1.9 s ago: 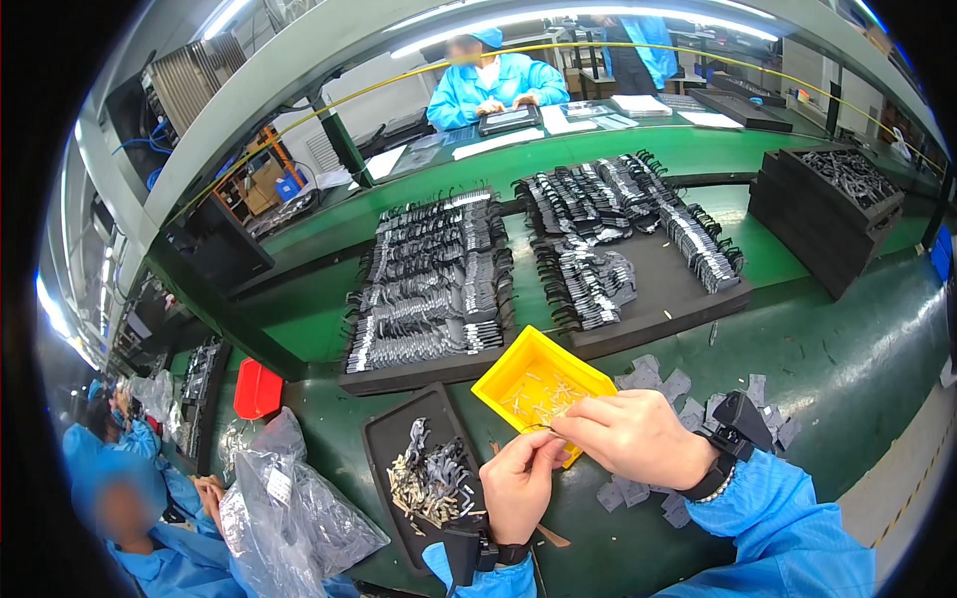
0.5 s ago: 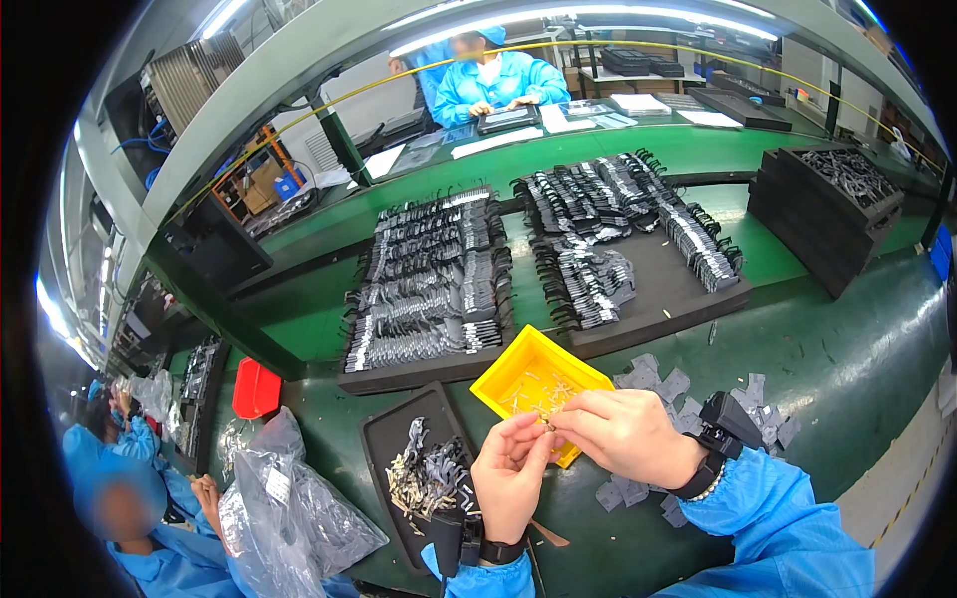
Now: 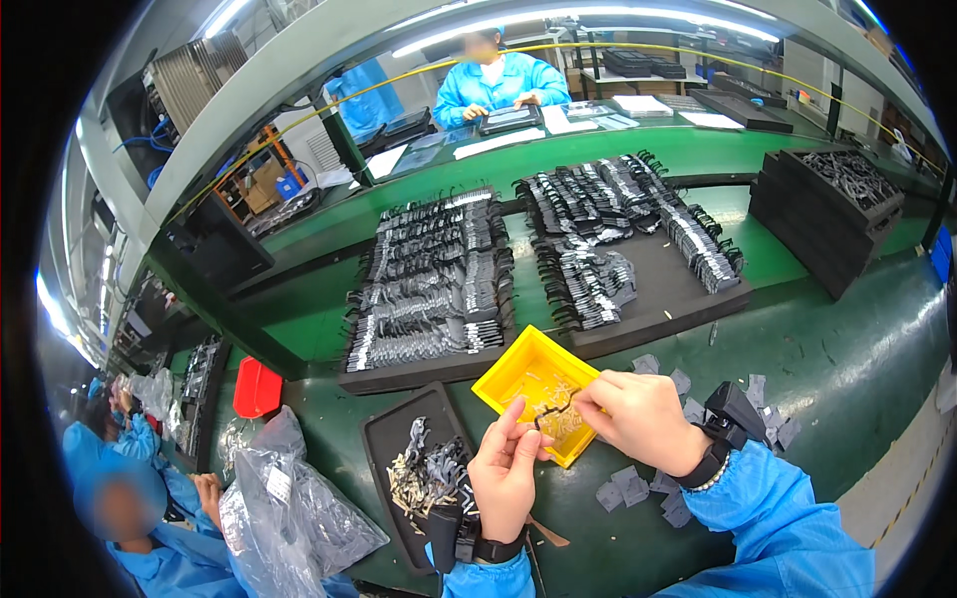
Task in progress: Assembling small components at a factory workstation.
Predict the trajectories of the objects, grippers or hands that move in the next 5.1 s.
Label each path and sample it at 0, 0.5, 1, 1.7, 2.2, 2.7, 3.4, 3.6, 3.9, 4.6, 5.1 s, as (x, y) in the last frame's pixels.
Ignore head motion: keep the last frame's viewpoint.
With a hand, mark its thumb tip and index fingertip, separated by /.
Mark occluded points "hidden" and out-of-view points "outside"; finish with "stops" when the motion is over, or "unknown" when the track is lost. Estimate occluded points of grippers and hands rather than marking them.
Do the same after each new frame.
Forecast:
thin black flex cable with metal connector: (553, 411) (530, 409) (535, 412) (552, 426) (552, 447) (561, 455) (685, 485) (683, 478) (691, 458) (648, 463) (646, 462)
small flat gray piece: hidden hidden hidden hidden hidden hidden (635, 484) (647, 484) (663, 490) (630, 471) (630, 477)
left hand: (535, 433)/(520, 401) (550, 441)/(551, 409) (557, 442)/(560, 412) (544, 440)/(526, 416) (557, 443)/(544, 415) (555, 447)/(532, 421) (633, 502)/(635, 460) (639, 500)/(640, 464) (650, 492)/(648, 472) (623, 467)/(629, 456) (625, 473)/(624, 455)
right hand: (592, 409)/(590, 400) (569, 426)/(564, 413) (575, 422)/(570, 413) (573, 427)/(574, 415) (570, 447)/(580, 438) (588, 450)/(583, 443) (693, 501)/(692, 502) (693, 491)/(695, 489) (697, 469)/(692, 473) (657, 473)/(654, 477) (651, 479)/(642, 485)

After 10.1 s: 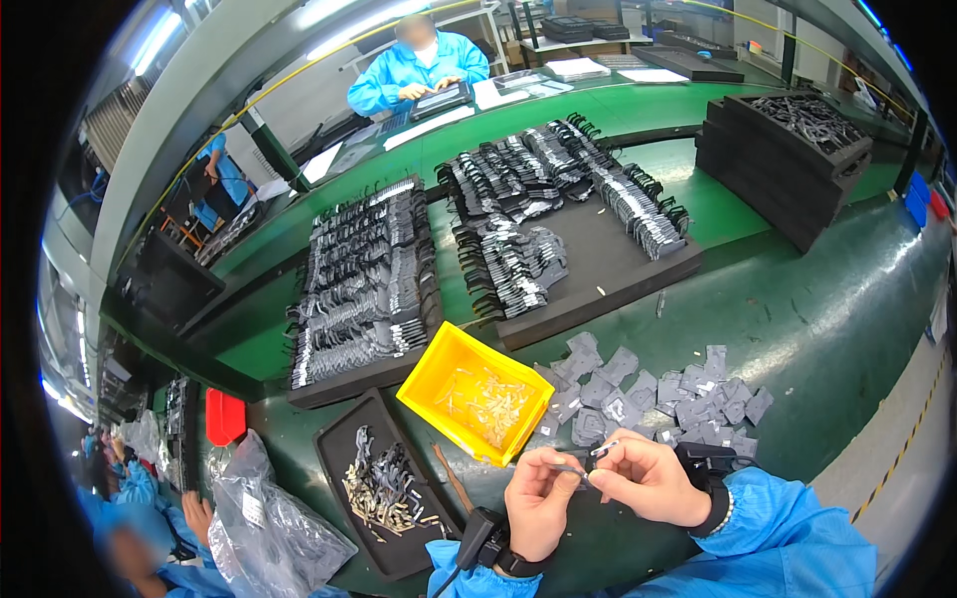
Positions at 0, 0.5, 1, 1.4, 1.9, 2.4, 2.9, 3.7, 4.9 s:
left hand: (576, 474)/(560, 459) (571, 470)/(559, 454) (569, 469)/(559, 454) (578, 473)/(563, 456) (579, 473)/(563, 458) (586, 479)/(572, 466) (586, 479)/(572, 465) (575, 472)/(562, 455) (589, 475)/(591, 471)
right hand: (595, 478)/(598, 480) (595, 480)/(592, 475) (597, 473)/(594, 471) (606, 471)/(611, 459) (595, 487)/(605, 474) (599, 492)/(609, 479) (599, 494)/(611, 480) (601, 484)/(596, 437) (615, 448)/(589, 443)

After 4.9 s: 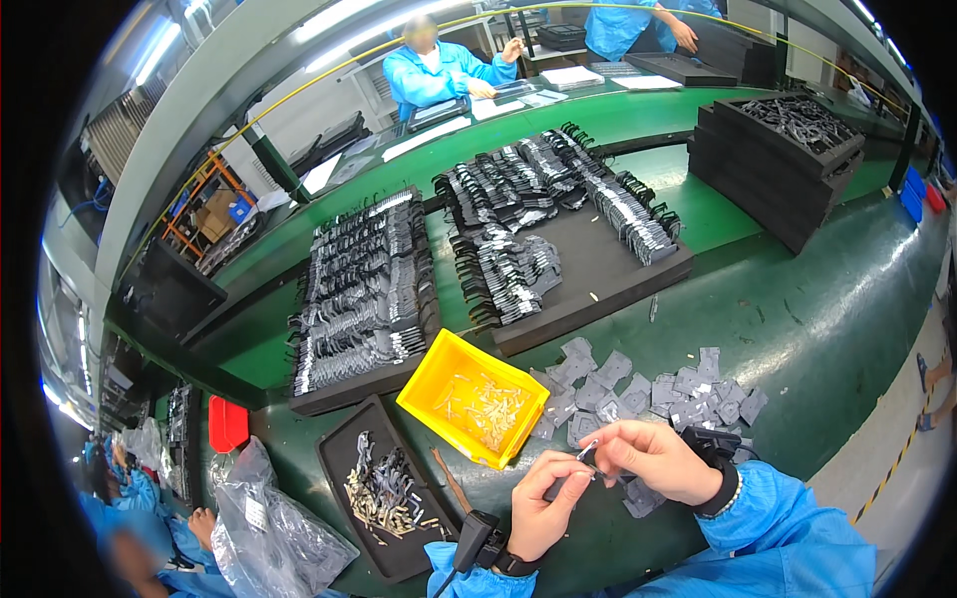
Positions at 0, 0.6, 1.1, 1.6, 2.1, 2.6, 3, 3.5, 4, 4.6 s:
left hand: (585, 476)/(587, 472) (585, 472)/(583, 467) (591, 479)/(569, 451) (575, 478)/(572, 467) (574, 477)/(573, 467) (576, 477)/(575, 467) (576, 477)/(577, 468) (578, 477)/(578, 468) (580, 478)/(579, 471) (570, 471)/(570, 462)
right hand: (609, 449)/(584, 444) (599, 474)/(603, 466) (601, 474)/(603, 465) (598, 473)/(591, 480) (595, 482)/(591, 485) (594, 484)/(587, 485) (594, 483)/(587, 486) (594, 484)/(591, 487) (593, 485)/(594, 487) (593, 479)/(588, 478)

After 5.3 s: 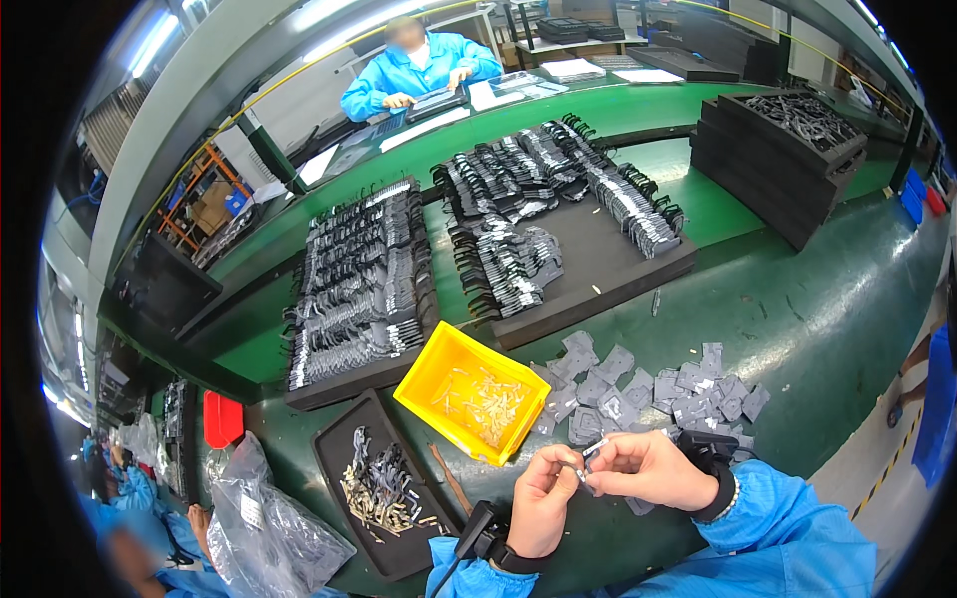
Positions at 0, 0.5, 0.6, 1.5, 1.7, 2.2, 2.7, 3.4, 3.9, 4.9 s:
thin black flex cable with metal connector: (588, 454) (587, 457) (583, 481) (584, 476) (585, 475) (579, 461) (587, 484) (573, 500) (562, 487) (536, 486)
left hand: (575, 470)/(573, 460) (568, 468)/(566, 460) (569, 467)/(565, 461) (582, 477)/(574, 471) (582, 478)/(573, 472) (566, 462)/(562, 444) (574, 464)/(592, 457) (585, 475)/(583, 462) (586, 477)/(584, 465) (574, 466)/(567, 449)
right hand: (593, 483)/(589, 476) (594, 480)/(591, 471) (595, 474)/(592, 465) (595, 488)/(600, 481) (596, 486)/(606, 484) (602, 474)/(593, 459) (607, 479)/(599, 472) (611, 468)/(606, 461) (612, 466)/(607, 458) (600, 475)/(606, 453)

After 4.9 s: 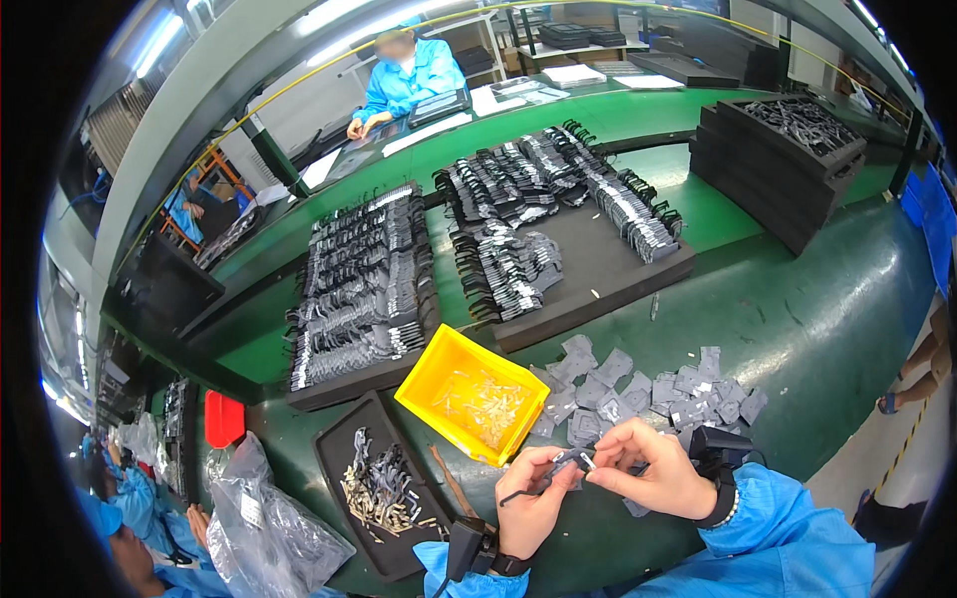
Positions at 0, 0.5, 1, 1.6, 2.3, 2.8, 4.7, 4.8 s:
left hand: (571, 468)/(565, 451) (580, 472)/(581, 450) (581, 472)/(584, 454) (578, 477)/(582, 465) (576, 482)/(581, 469) (574, 483)/(578, 472) (578, 477)/(567, 443) (579, 477)/(568, 444)
right hand: (597, 477)/(604, 455) (603, 475)/(601, 463) (605, 474)/(601, 456) (596, 487)/(605, 473) (599, 487)/(606, 478) (601, 487)/(605, 478) (594, 478)/(587, 463) (595, 477)/(588, 464)

